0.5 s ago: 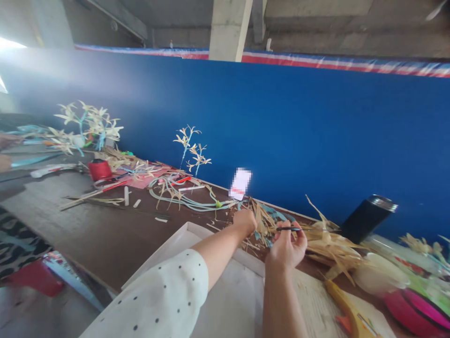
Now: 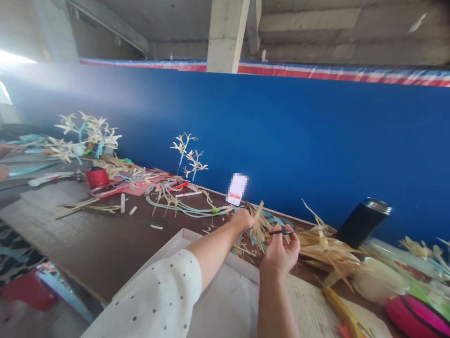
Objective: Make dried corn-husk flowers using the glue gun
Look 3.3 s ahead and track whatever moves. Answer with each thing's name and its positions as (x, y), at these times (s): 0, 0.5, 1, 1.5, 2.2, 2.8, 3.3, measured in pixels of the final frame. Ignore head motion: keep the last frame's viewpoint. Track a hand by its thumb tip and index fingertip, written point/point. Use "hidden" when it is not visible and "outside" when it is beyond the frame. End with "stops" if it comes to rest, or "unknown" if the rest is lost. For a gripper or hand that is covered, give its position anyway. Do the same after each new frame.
black-handled scissors: (288, 232) (270, 224) (260, 224) (261, 225) (264, 227) (259, 232) (237, 242)
dried corn husk strip: (257, 217) (242, 199) (247, 222) (246, 222) (250, 223) (251, 215) (240, 201)
left hand: (255, 222)/(253, 222) (237, 211)/(237, 214) (240, 226)/(242, 228) (243, 235)/(238, 233) (240, 237)/(241, 238) (232, 218)/(231, 219) (223, 206)/(222, 208)
right hand: (277, 225)/(289, 225) (257, 221)/(265, 217) (245, 225)/(253, 221) (245, 227)/(254, 221) (251, 224)/(259, 220) (249, 226)/(253, 226) (228, 245)/(229, 231)

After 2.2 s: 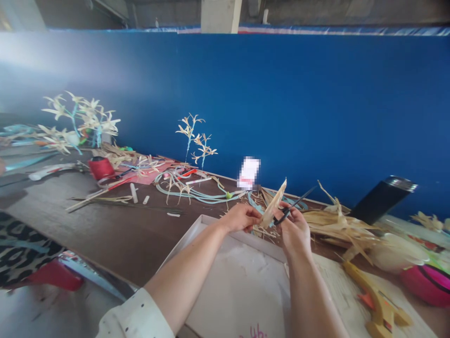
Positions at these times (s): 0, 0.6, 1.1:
black-handled scissors: (288, 210) (282, 215) (259, 225)
dried corn husk strip: (272, 207) (272, 198) (259, 185)
left hand: (264, 221)/(263, 221) (252, 202)/(251, 204) (240, 191)/(240, 193)
right hand: (275, 208)/(281, 203) (272, 210)/(273, 210) (251, 229)/(249, 216)

